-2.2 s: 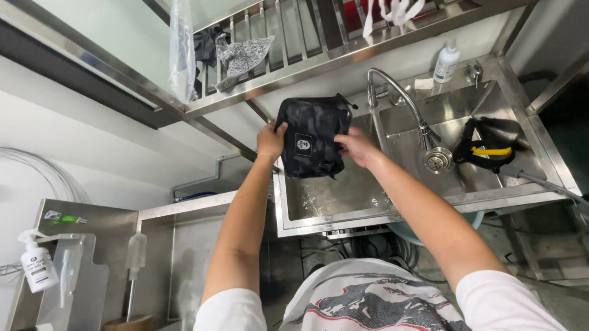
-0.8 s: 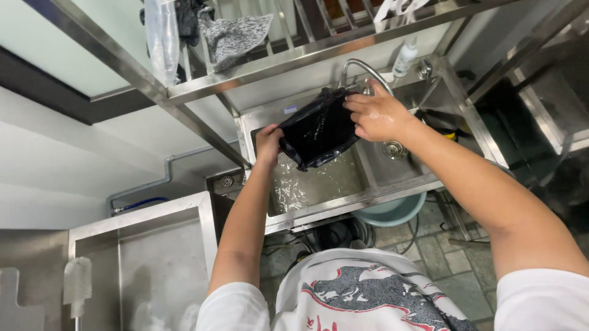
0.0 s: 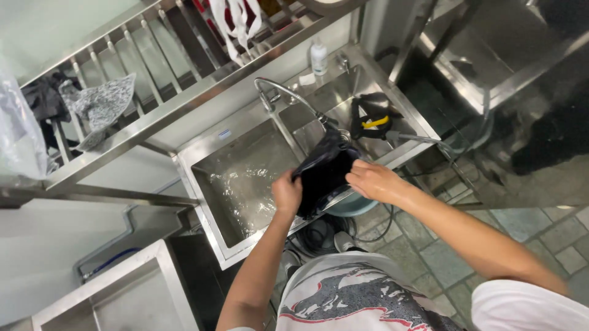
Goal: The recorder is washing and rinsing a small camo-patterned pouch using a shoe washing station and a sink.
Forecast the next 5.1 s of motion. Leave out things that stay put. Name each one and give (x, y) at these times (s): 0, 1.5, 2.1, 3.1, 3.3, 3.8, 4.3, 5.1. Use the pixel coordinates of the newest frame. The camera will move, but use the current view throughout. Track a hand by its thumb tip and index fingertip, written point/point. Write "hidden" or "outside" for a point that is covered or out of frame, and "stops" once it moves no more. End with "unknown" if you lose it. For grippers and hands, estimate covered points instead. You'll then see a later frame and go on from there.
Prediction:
left hand: (298, 176)/(296, 168) outside outside outside outside outside outside outside

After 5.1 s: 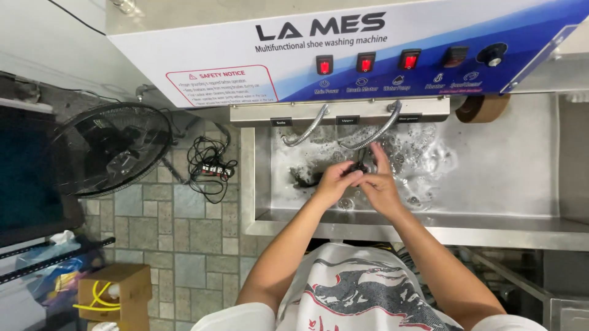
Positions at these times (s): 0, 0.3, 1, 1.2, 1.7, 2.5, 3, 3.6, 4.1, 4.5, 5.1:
black strap: (354, 169) (349, 175) (336, 174) (330, 170) (337, 165) (336, 156) (338, 156) (338, 157) (334, 145) (332, 143) (333, 152)
left hand: (360, 174)/(361, 174) (353, 167)/(355, 166) (333, 163)/(335, 160) (317, 145)/(314, 140) (331, 135)/(335, 129) (330, 139)/(329, 132) (329, 131)/(332, 125) (329, 133)/(325, 129) (331, 132)/(326, 130) (330, 133)/(328, 118) (327, 126)/(331, 119)
right hand: (358, 183)/(355, 181) (359, 182)/(359, 169) (339, 174)/(330, 176) (337, 184)/(330, 183) (337, 165)/(333, 168) (335, 155)/(331, 157) (335, 144)/(333, 149) (337, 152)/(351, 135) (335, 144)/(333, 138) (338, 145)/(347, 129) (333, 143)/(330, 149)

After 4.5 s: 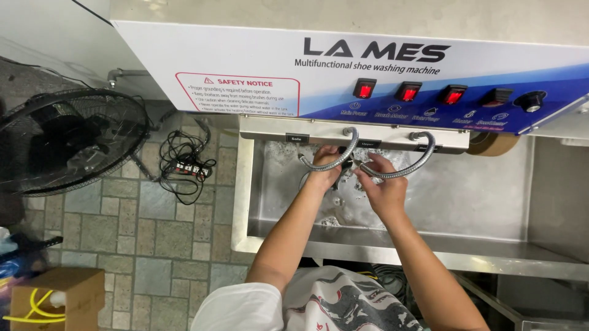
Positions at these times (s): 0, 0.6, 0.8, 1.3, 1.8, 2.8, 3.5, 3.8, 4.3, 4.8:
black strap: (345, 165) (341, 173) (341, 175) (338, 173) (336, 171) (340, 184) (347, 185) (346, 179) (347, 172) (345, 164)
left hand: (341, 153)/(340, 138) (337, 146)/(341, 138) (341, 142)/(341, 136) (339, 136)/(342, 135) (323, 151)/(321, 154) (344, 166)/(345, 141) (338, 154)/(350, 141) (328, 148)/(343, 139) (324, 147)/(334, 146) (324, 139)/(332, 131)
right hand: (356, 172)/(368, 155) (343, 164)/(338, 169) (342, 166)/(339, 170) (341, 157)/(337, 161) (342, 152)/(339, 157) (342, 183)/(337, 190) (350, 199)/(347, 209) (348, 180)/(343, 188) (345, 166)/(343, 167) (341, 163)/(344, 158)

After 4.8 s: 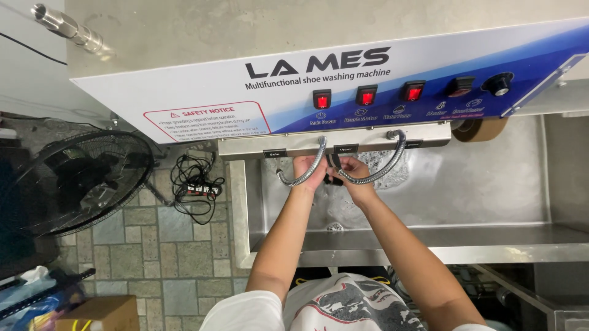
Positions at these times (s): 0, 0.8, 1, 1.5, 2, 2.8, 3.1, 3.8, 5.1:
left hand: (310, 149)/(317, 140) (316, 147)/(322, 144) (319, 150)/(324, 151) (319, 153)/(322, 151) (318, 154)/(325, 159) (320, 150)/(325, 145) (317, 146)/(323, 142) (322, 152)/(326, 153) (326, 147)/(324, 142)
right hand: (330, 171)/(332, 165) (330, 157)/(327, 161) (330, 161)/(328, 163) (331, 166)/(330, 171) (331, 166)/(327, 168) (333, 158)/(328, 161) (333, 157)/(330, 155) (329, 159)/(331, 153) (331, 164)/(329, 160)

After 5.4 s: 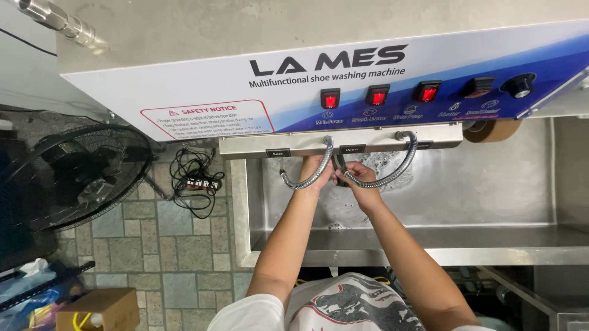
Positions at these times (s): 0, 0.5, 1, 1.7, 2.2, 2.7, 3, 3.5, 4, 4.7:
left hand: (325, 148)/(325, 143) (314, 142)/(318, 138) (321, 146)/(322, 136) (318, 148)/(320, 141) (322, 147)/(328, 148) (332, 151)/(331, 146) (317, 137)/(318, 131) (313, 143)/(318, 138) (317, 147)/(322, 139) (298, 142)/(315, 134)
right hand: (337, 172)/(336, 171) (337, 178)/(334, 185) (339, 174)/(336, 180) (336, 172)/(334, 178) (336, 161)/(334, 168) (336, 154)/(334, 164) (342, 181)/(340, 185) (335, 175)/(335, 181) (335, 164)/(333, 170) (334, 162)/(332, 165)

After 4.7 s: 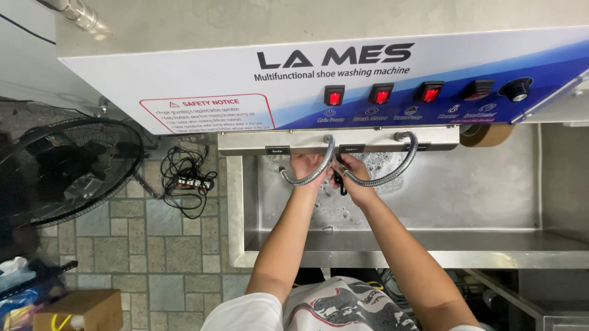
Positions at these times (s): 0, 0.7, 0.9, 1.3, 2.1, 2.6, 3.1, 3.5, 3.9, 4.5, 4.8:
black strap: (341, 176) (337, 172) (337, 172) (338, 169) hidden hidden (336, 177) (332, 190) (335, 182) (335, 175) (335, 174)
left hand: (296, 140)/(313, 132) (311, 149)/(325, 148) (318, 151)/(325, 149) (314, 141)/(320, 137) (305, 158)/(307, 148) (297, 177)/(300, 169) (329, 183)/(330, 164) (327, 185)/(332, 186) (334, 156)/(337, 148) (332, 159)/(330, 150) (330, 155)/(331, 148)
right hand: (333, 160)/(330, 163) (334, 157)/(332, 157) (335, 159)/(331, 155) (335, 157)/(331, 155) (335, 152)/(335, 143) (341, 136)/(338, 134) (340, 184)/(339, 178) (335, 203)/(337, 193) (336, 191)/(332, 195) (334, 181)/(331, 187) (336, 178)/(332, 183)

